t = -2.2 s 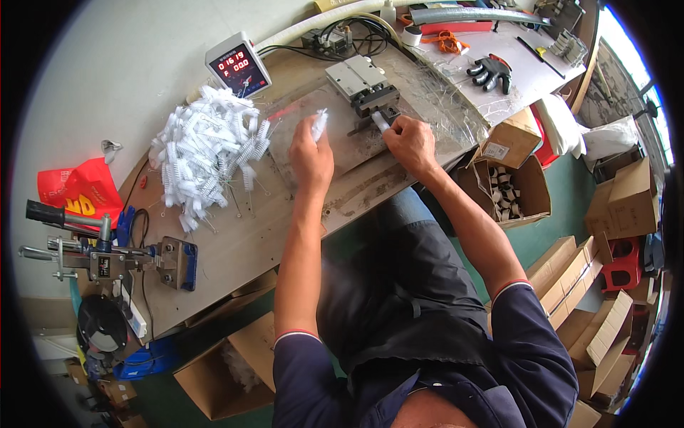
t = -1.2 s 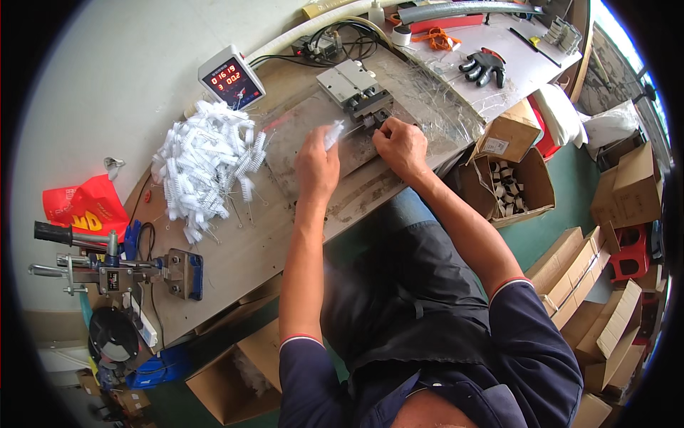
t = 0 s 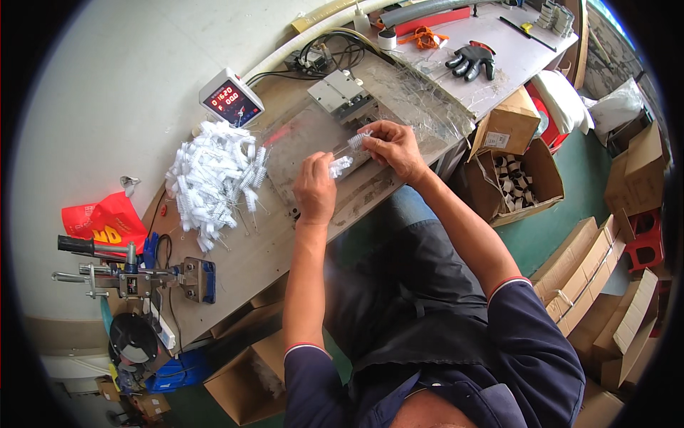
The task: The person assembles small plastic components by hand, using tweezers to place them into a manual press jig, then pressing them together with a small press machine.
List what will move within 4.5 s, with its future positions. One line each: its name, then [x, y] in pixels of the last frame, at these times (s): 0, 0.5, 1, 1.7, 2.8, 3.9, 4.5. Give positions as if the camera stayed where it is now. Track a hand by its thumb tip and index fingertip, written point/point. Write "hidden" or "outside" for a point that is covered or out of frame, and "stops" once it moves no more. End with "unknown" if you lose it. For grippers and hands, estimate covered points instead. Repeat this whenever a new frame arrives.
bunch of small white bristle brushes: [340, 166] [353, 159] [262, 165] [264, 169] [314, 146] [312, 145] [343, 146]
left hand: [326, 165]/[331, 156] [341, 162]/[345, 144] [270, 174]/[264, 167] [263, 183]/[257, 175] [313, 152]/[311, 136] [309, 154]/[304, 139] [337, 152]/[340, 145]
right hand: [365, 139]/[359, 133] [363, 153]/[351, 142] [357, 153]/[349, 140] [356, 150]/[351, 145] [378, 149]/[382, 148] [368, 138]/[377, 144] [368, 138]/[377, 141]

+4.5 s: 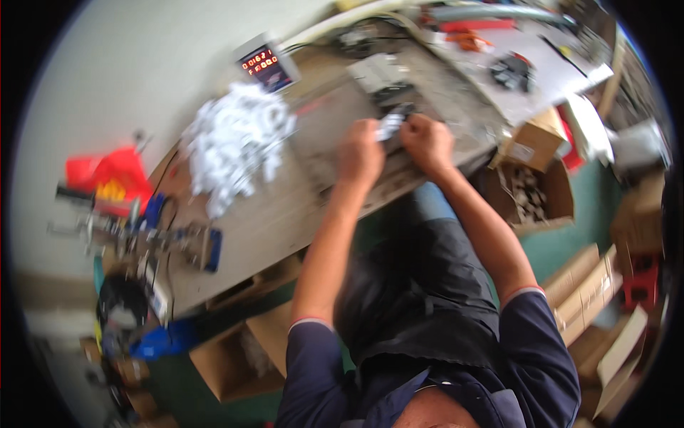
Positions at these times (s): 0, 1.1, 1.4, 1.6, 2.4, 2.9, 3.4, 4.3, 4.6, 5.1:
bunch of small white bristle brushes: [387, 128] [408, 138] [380, 141] [384, 145] [397, 153] [305, 160] [266, 178] [380, 154] [350, 130] [336, 119]
small white wire-stem brush: [399, 118] [394, 127] [392, 129] [397, 131] [396, 139] hidden hidden hidden hidden hidden
small white wire-stem brush: hidden hidden hidden hidden hidden hidden hidden [394, 135] [402, 129] [410, 121]
left hand: [380, 134]/[383, 127] [397, 141]/[396, 139] [372, 144]/[376, 133] [371, 148]/[378, 134] [381, 151]/[390, 135] [301, 166]/[294, 154] [270, 183]/[262, 177] [392, 155]/[384, 148] [363, 132]/[355, 127] [344, 121]/[340, 116]
right hand: [411, 126]/[418, 131] [429, 123]/[422, 117] [408, 129]/[402, 124] [414, 134]/[406, 125] [405, 134]/[404, 134] [400, 130]/[399, 136] [400, 135]/[398, 138] [398, 149]/[399, 154] [412, 140]/[415, 148] [419, 132]/[422, 136]

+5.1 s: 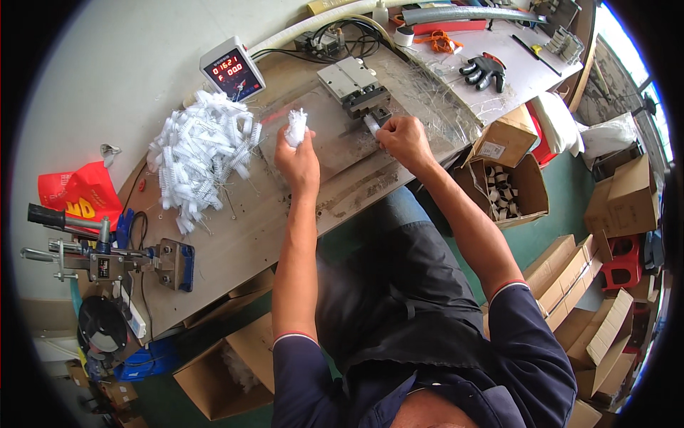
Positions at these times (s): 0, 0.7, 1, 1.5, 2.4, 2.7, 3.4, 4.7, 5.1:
bunch of small white bristle brushes: [296, 127] [299, 127] [310, 128] [350, 130] [348, 153] [362, 155] [380, 168] [274, 182] [329, 165]
small white wire-stem brush: hidden hidden hidden hidden hidden hidden hidden [298, 159] [344, 148]
left hand: [305, 129]/[301, 124] [306, 130]/[304, 125] [313, 132]/[310, 126] [342, 140]/[340, 126] [331, 154]/[337, 140] [337, 156]/[347, 139] [361, 157]/[366, 148] [297, 184]/[291, 182] [357, 169]/[351, 166]
right hand: [382, 135]/[385, 139] [380, 129]/[383, 135] [378, 130]/[382, 135] [375, 133]/[378, 134] [368, 133]/[369, 132] [371, 129]/[370, 139] [372, 126]/[372, 124] [342, 156]/[342, 160] [353, 158]/[354, 165]

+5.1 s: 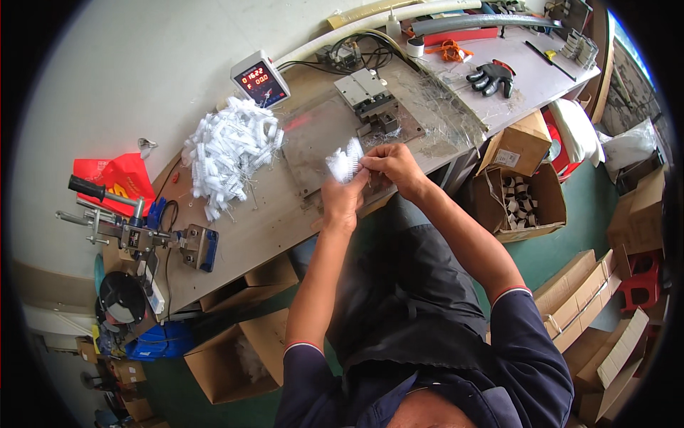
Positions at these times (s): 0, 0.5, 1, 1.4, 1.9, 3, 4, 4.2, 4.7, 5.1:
bunch of small white bristle brushes: [341, 165] [308, 128] [318, 129] [319, 130] [349, 135] [367, 161] [277, 160] stops
small white wire-stem brush: [355, 150] [383, 132] [385, 127] [385, 127] [379, 125] [377, 138] hidden hidden hidden hidden
left hand: [366, 169]/[361, 167] [325, 129]/[321, 129] [326, 131]/[322, 131] [327, 133]/[321, 131] [347, 137]/[340, 133] [350, 154]/[353, 144] [264, 170]/[260, 158] stops
right hand: [362, 160]/[364, 166] [388, 144]/[393, 145] [391, 139]/[396, 140] [390, 138]/[396, 139] [385, 134]/[393, 141] [388, 129]/[387, 131] [377, 139]/[376, 141] stops

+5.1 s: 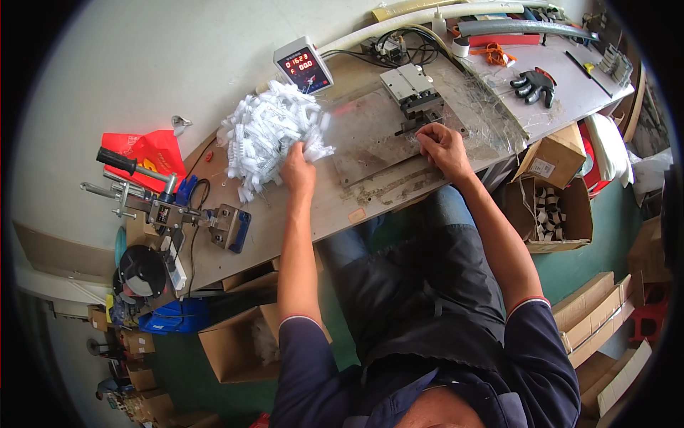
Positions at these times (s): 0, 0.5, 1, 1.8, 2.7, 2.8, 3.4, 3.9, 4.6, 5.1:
bunch of small white bristle brushes: [316, 148] [306, 160] [346, 161] [367, 122] [365, 126] [366, 126] [367, 128] [408, 135] [386, 145] [391, 163]
small white wire-stem brush: hidden hidden [367, 165] [428, 133] [425, 124] [425, 123] [430, 129] [426, 132] [410, 125] [419, 142]
left hand: [303, 159]/[303, 146] [310, 165]/[306, 158] [356, 173]/[355, 169] [368, 128]/[364, 123] [369, 130]/[365, 124] [369, 130]/[365, 124] [367, 132]/[365, 126] [392, 143]/[395, 127] [379, 149]/[379, 141] [377, 173]/[377, 163]
right hand: [420, 137]/[418, 138] [419, 138]/[418, 134] [385, 159]/[378, 153] [436, 146]/[439, 148] [432, 136]/[436, 139] [432, 136]/[436, 138] [430, 131]/[435, 135] [424, 132]/[432, 135] [429, 130]/[430, 126] [426, 131]/[421, 132]

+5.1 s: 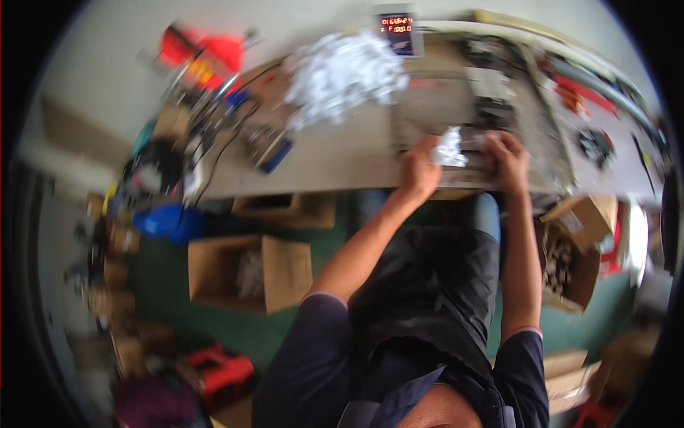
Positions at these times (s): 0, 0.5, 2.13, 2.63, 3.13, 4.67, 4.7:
bunch of small white bristle brushes: [449, 149] [235, 261] hidden hidden hidden hidden hidden
small white wire-stem brush: [480, 142] [483, 136] [250, 146] [254, 141] [255, 141] [250, 147] [248, 147]
manual lever press with blue base: [222, 110] [222, 110] [222, 110] [211, 126] [198, 147] [230, 119] [227, 118]
left hand: [432, 152]/[436, 143] [252, 256]/[240, 257] [246, 154]/[254, 152] [250, 148]/[257, 148] [253, 146]/[257, 153] [247, 149]/[253, 147] [247, 150]/[252, 147]
right hand: [490, 135]/[485, 134] [490, 133]/[488, 131] [255, 66]/[259, 61] unknown

